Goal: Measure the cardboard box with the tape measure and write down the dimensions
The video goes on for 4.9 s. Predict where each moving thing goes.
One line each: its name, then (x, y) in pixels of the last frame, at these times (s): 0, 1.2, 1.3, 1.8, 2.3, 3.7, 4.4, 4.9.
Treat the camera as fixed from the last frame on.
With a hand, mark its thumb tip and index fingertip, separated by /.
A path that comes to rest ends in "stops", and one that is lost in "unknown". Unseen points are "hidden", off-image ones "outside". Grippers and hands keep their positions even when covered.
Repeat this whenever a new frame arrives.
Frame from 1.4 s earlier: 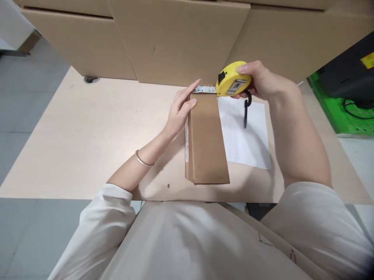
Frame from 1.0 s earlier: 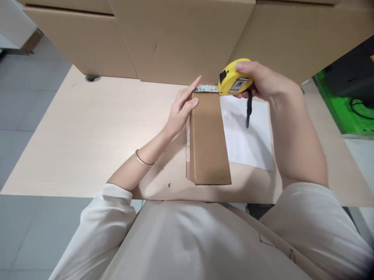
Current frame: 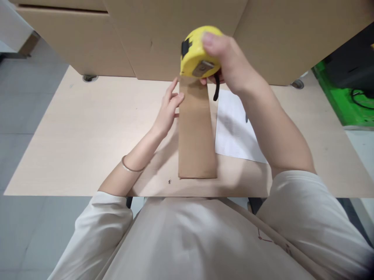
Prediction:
small brown cardboard box: hidden (193, 149) (193, 150) (193, 150) (193, 148) (194, 148) (188, 141) (191, 138)
yellow tape measure: (200, 53) (177, 104) (186, 104) (189, 104) (238, 108) (181, 103) (233, 90) (277, 145)
right hand: (189, 37)/(192, 61) (160, 101)/(176, 106) (169, 101)/(183, 106) (172, 98)/(186, 107) (228, 103)/(234, 114) (170, 94)/(182, 104) (230, 79)/(226, 91) (276, 134)/(258, 138)

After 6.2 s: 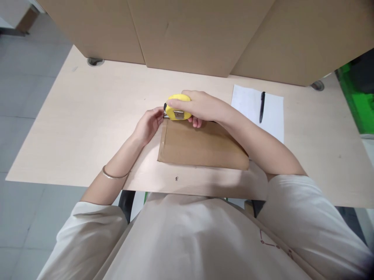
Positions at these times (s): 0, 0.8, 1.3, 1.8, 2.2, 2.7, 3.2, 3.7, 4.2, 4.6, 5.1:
yellow tape measure: (178, 108) (273, 118) (265, 117) (228, 117) (181, 120) (212, 133) stops
black pen: (262, 107) (262, 107) (262, 107) (262, 107) (262, 107) (262, 107) (269, 97) (298, 108) (295, 104) stops
left hand: (165, 107)/(171, 111) (170, 107)/(172, 112) (170, 107)/(171, 112) (170, 107)/(173, 112) (157, 98)/(173, 114) (167, 105)/(172, 115) (173, 114)/(172, 114) stops
right hand: (160, 105)/(178, 109) (263, 116)/(264, 120) (255, 113)/(254, 123) (212, 123)/(223, 121) (180, 135)/(179, 117) (211, 132)/(220, 116) (260, 105)/(262, 111) (248, 108)/(265, 109) (244, 112)/(263, 111) (247, 113)/(263, 112) (249, 115)/(262, 113)

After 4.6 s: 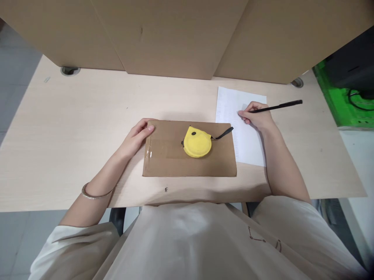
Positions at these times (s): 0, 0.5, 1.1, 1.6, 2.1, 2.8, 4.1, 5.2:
small brown cardboard box: (189, 149) (189, 149) (189, 149) (189, 149) (189, 149) (189, 149) (179, 133) (196, 146)
yellow tape measure: (197, 142) (197, 142) (197, 142) (197, 142) (197, 142) (197, 142) (268, 87) (198, 58)
black pen: (275, 107) (274, 107) (276, 107) (274, 103) (250, 104) (244, 113) hidden (245, 117)
left hand: (157, 125)/(158, 124) (156, 125)/(158, 123) (156, 124)/(158, 124) (157, 124)/(158, 124) (157, 124)/(158, 124) (157, 123)/(157, 124) (152, 179)/(104, 107) (184, 103)/(169, 71)
right hand: (233, 115)/(248, 113) (236, 116)/(247, 114) (233, 114)/(250, 112) (233, 117)/(248, 114) (237, 117)/(252, 123) (235, 118)/(252, 122) (278, 76)/(236, 86) (189, 33)/(186, 64)

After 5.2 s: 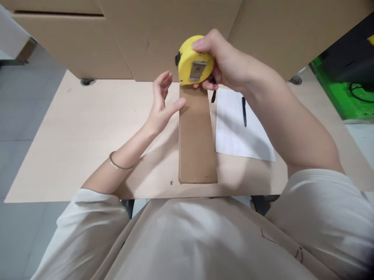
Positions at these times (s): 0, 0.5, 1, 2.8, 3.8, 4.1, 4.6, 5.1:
small brown cardboard box: (197, 136) hidden hidden (182, 134) (185, 145) stops
yellow tape measure: (195, 61) (198, 69) hidden (219, 46) (181, 100) (163, 103) (182, 102) (227, 108)
right hand: (187, 42)/(186, 68) (186, 55)/(193, 72) unknown

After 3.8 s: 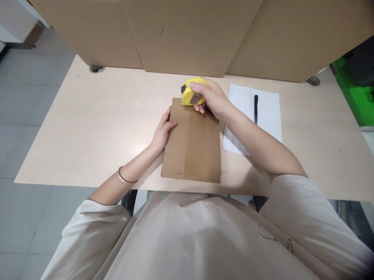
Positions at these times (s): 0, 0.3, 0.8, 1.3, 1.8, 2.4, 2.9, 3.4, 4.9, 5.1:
small brown cardboard box: (192, 140) (192, 143) (192, 143) (193, 142) (192, 141) (193, 143) (192, 140) (203, 130) (202, 144) (202, 144)
yellow tape measure: (194, 92) (174, 94) (194, 95) (241, 105) (238, 106) (184, 94) (223, 78) (283, 106) (167, 109) (175, 108)
right hand: (177, 79)/(189, 90) (151, 89)/(173, 92) (172, 92)/(191, 89) (228, 97)/(237, 101) (225, 101)/(238, 102) (164, 93)/(182, 94) (216, 67)/(216, 76) (287, 87)/(273, 90) (143, 109)/(173, 106) (157, 104)/(181, 107)

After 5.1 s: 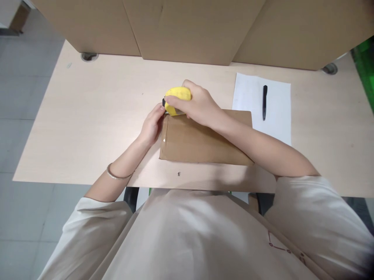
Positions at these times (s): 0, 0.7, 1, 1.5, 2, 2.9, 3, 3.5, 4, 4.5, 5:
yellow tape measure: (177, 101) (278, 111) (272, 113) (230, 109) (181, 123) (228, 134) stops
black pen: (264, 103) (264, 103) (264, 103) (264, 103) (264, 103) (265, 101) (264, 102) (300, 105) (300, 102) (302, 99) (300, 103)
left hand: (167, 102)/(172, 106) (171, 106)/(172, 106) (171, 106)/(172, 106) (171, 106)/(172, 104) (152, 91)/(171, 104) (174, 114)/(172, 103) stops
right hand: (157, 97)/(184, 100) (275, 111)/(280, 107) (266, 107)/(276, 108) (213, 118)/(218, 104) (182, 136)/(167, 113) (261, 106)/(271, 116) (255, 111)/(267, 117) (255, 102)/(272, 104) (254, 105)/(274, 103) (256, 101)/(276, 102) (254, 104)/(273, 105)

